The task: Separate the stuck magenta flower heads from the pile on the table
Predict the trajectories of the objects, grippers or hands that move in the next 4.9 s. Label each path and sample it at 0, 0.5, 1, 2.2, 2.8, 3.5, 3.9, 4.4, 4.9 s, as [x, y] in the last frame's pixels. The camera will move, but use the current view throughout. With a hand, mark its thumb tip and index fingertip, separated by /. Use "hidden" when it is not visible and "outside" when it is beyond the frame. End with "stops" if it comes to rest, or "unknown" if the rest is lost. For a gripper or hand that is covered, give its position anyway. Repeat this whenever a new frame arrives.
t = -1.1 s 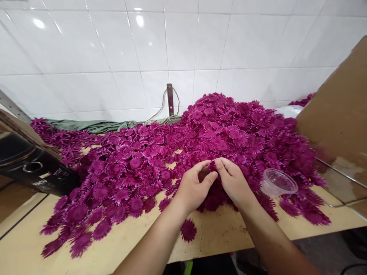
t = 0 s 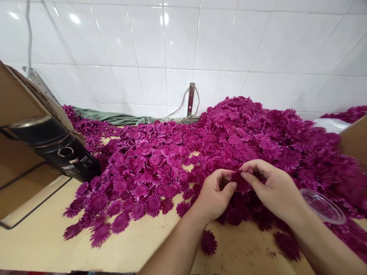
stack of stuck magenta flower heads: [240, 180] [240, 189] [233, 182] [227, 174] [220, 176] [227, 191] [226, 185] [238, 181] [261, 191]
left hand: [236, 183]/[236, 177] [238, 188]/[237, 186] [229, 184]/[228, 180] [230, 176]/[226, 173] [222, 172]/[219, 174] [226, 185]/[219, 187] [226, 181]/[219, 181] [235, 189]/[231, 176] [260, 195]/[264, 193]
right hand: [244, 172]/[241, 172] [251, 142]/[251, 137] [228, 185]/[225, 172] [229, 166]/[222, 169] [219, 180]/[215, 177] [276, 133]/[270, 131] [222, 187]/[213, 180] [245, 175]/[255, 195] [263, 184]/[247, 187]

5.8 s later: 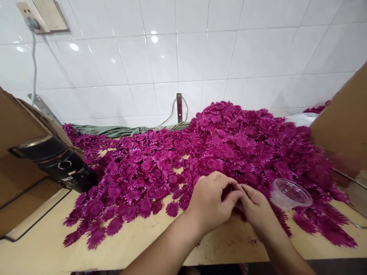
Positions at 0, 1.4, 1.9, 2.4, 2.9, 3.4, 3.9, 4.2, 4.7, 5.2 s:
stack of stuck magenta flower heads: [236, 196] [233, 194] [241, 195] [237, 186] [246, 193] [235, 199] [238, 191] [236, 190] [245, 203] [247, 201]
left hand: [239, 192]/[241, 184] [224, 172]/[227, 178] [217, 165]/[223, 161] [230, 183]/[237, 181] [217, 159]/[217, 150] [210, 158]/[213, 162] [239, 192]/[240, 186] [230, 187]/[235, 187] [206, 147]/[208, 150] [223, 161]/[223, 166]
right hand: [230, 184]/[230, 197] [232, 194]/[229, 201] [236, 191]/[230, 190] [235, 183]/[228, 190] [240, 184]/[246, 203] [230, 197]/[225, 200] [237, 183]/[237, 196] [237, 185]/[231, 191] [236, 195]/[243, 212] [240, 201]/[246, 218]

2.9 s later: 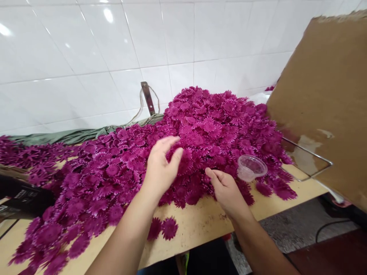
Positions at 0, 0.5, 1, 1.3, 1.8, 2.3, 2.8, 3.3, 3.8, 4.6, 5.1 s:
stack of stuck magenta flower heads: [211, 177] [201, 185] [205, 177] [203, 176] [211, 186] [210, 185] [211, 179] [210, 181] [195, 242] [210, 170] [217, 184]
left hand: [181, 149]/[182, 139] [176, 148]/[180, 152] [205, 177]/[206, 171] [198, 174]/[203, 173] [169, 138]/[171, 141] [188, 149]/[188, 154] [208, 173]/[209, 169] [198, 159]/[199, 163] [163, 133]/[168, 134] [207, 159]/[206, 153] [172, 133]/[170, 120]
right hand: [205, 170]/[213, 186] [195, 185]/[193, 189] [203, 169]/[205, 181] [202, 171]/[200, 177] [203, 181]/[211, 195] [203, 188]/[210, 201] [210, 175]/[211, 187] [203, 179]/[205, 189] [201, 224]/[208, 238] [205, 171]/[201, 172] [208, 186]/[203, 186]

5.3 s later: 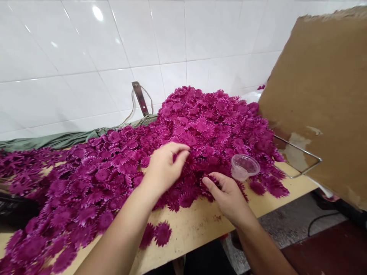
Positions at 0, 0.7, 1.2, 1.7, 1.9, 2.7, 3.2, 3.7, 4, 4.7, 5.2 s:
stack of stuck magenta flower heads: [210, 183] [210, 186] [210, 182] [214, 187] [216, 200] [207, 205] [213, 180] [209, 196] [207, 186] [185, 209] [171, 181]
magenta flower head: hidden hidden hidden [201, 148] [158, 129] hidden hidden hidden hidden hidden hidden
left hand: [188, 155]/[191, 151] [166, 137]/[164, 128] [207, 178]/[212, 179] [182, 142]/[186, 144] [162, 132]/[163, 126] [171, 136]/[177, 142] [211, 174]/[211, 173] [171, 141]/[172, 137] [188, 174]/[192, 168] [186, 197]/[186, 198] [175, 176]/[171, 190]
right hand: [203, 176]/[205, 186] [204, 186]/[200, 182] [208, 174]/[205, 183] [206, 190]/[206, 200] [212, 199]/[207, 202] [204, 193]/[204, 203] [214, 170]/[217, 187] [203, 193]/[201, 195] [201, 178]/[203, 188] [214, 128]/[211, 136] [173, 181]/[170, 176]

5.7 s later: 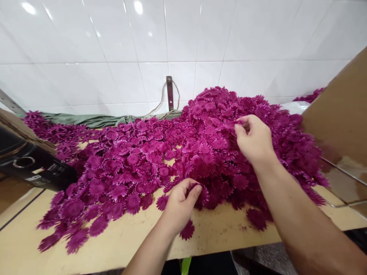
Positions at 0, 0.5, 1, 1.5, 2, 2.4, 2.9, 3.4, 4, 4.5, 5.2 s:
stack of stuck magenta flower heads: [200, 196] [195, 181] [187, 191] [189, 179] [182, 186] [184, 183] [183, 196] [183, 178] [179, 182] [180, 185] [177, 190]
left hand: [204, 183]/[201, 189] [194, 168]/[190, 184] [196, 182]/[191, 188] [192, 171]/[190, 185] [189, 184]/[187, 194] [185, 172]/[184, 186] [186, 180]/[184, 195] [188, 177]/[187, 185] [178, 170]/[180, 188] [187, 183]/[187, 192] [176, 182]/[178, 197]
right hand: [229, 130]/[229, 126] [195, 182]/[191, 178] [221, 131]/[221, 128] [188, 172]/[183, 176] [221, 129]/[220, 122] [184, 182]/[183, 184] [207, 145]/[205, 152] [189, 179]/[179, 174] [183, 180]/[183, 182] [214, 140]/[212, 131] [180, 191]/[177, 190]

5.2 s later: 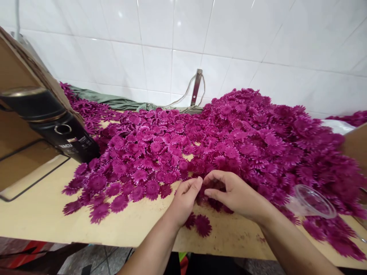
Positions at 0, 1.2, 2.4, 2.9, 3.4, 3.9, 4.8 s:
stack of stuck magenta flower heads: [204, 187] [202, 181] [201, 182] [202, 180] [199, 182] [198, 179] [202, 189]
left hand: [207, 180]/[204, 195] [207, 185]/[208, 191] [200, 182]/[198, 192] [200, 181]/[196, 191] [201, 181]/[200, 183] [201, 179]/[197, 182] [208, 183]/[202, 191]
right hand: [206, 189]/[202, 187] [200, 181]/[194, 174] [206, 179]/[201, 183] [247, 136]/[248, 129] [203, 175]/[201, 176] [202, 174]/[198, 172] [212, 169]/[212, 176]

